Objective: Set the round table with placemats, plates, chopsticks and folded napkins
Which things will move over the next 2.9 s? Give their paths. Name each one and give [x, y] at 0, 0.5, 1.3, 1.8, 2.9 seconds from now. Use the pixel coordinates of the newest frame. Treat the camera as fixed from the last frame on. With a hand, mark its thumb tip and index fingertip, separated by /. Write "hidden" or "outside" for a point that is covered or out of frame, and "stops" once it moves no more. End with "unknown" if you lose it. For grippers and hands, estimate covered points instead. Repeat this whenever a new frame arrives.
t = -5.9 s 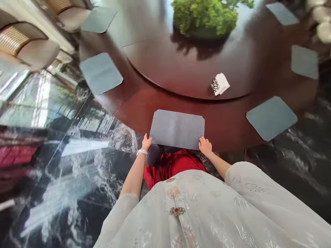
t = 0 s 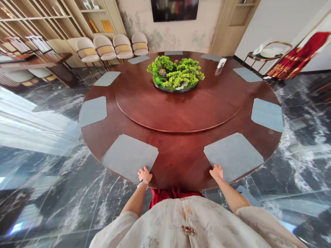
left hand: [150, 174]/[145, 168] [148, 174]/[146, 169] [145, 173]/[142, 169] [146, 174]/[144, 171] [235, 208]/[237, 210]
right hand: [212, 171]/[213, 166] [210, 172]/[212, 167] [206, 173]/[207, 169] [207, 173]/[208, 169] unknown

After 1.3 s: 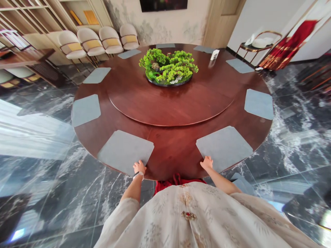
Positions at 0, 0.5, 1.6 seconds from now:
grey-blue placemat: [224, 148] [224, 148] [227, 142]
left hand: [145, 167]/[141, 163] [146, 168]/[143, 165] [230, 191]/[232, 193]

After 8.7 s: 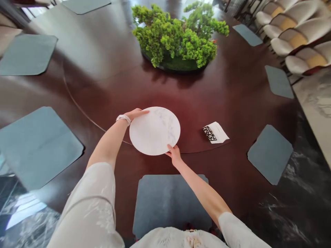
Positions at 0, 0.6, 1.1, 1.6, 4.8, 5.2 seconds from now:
stack of large white plates: [155, 131] [155, 124] stops
stack of small white plates: hidden hidden hidden hidden [239, 223] [202, 144]
black lattice holder with white napkins: [215, 133] [215, 133] [214, 130] [252, 117] [260, 116] [260, 116]
bunch of white paper packets: hidden hidden hidden hidden outside [220, 153]
left hand: [153, 112]/[150, 116] [175, 108]/[173, 103] [186, 148]/[189, 147] unknown
right hand: [170, 143]/[172, 143] [177, 149]/[177, 145] [218, 134]/[224, 130] [255, 118]/[263, 115] [266, 226]/[252, 215] [218, 140]/[211, 137]

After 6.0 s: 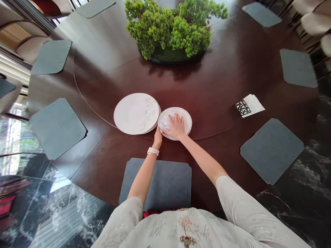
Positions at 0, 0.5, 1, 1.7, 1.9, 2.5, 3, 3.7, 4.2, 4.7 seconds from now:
bunch of white paper packets: [171, 122] [186, 112] [215, 116] [221, 114] stops
left hand: [158, 126]/[162, 124] [161, 140]/[163, 138] [169, 157]/[169, 154] outside outside outside outside outside outside outside
right hand: [164, 131]/[169, 115] [191, 117]/[193, 111] [222, 130]/[230, 120] outside outside outside outside outside outside outside

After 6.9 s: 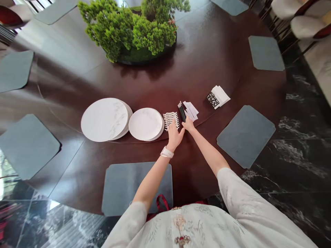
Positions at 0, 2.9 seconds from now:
left hand: [183, 128]/[175, 118] [170, 187]/[170, 181]
right hand: [182, 123]/[184, 119] [199, 60]/[201, 41]

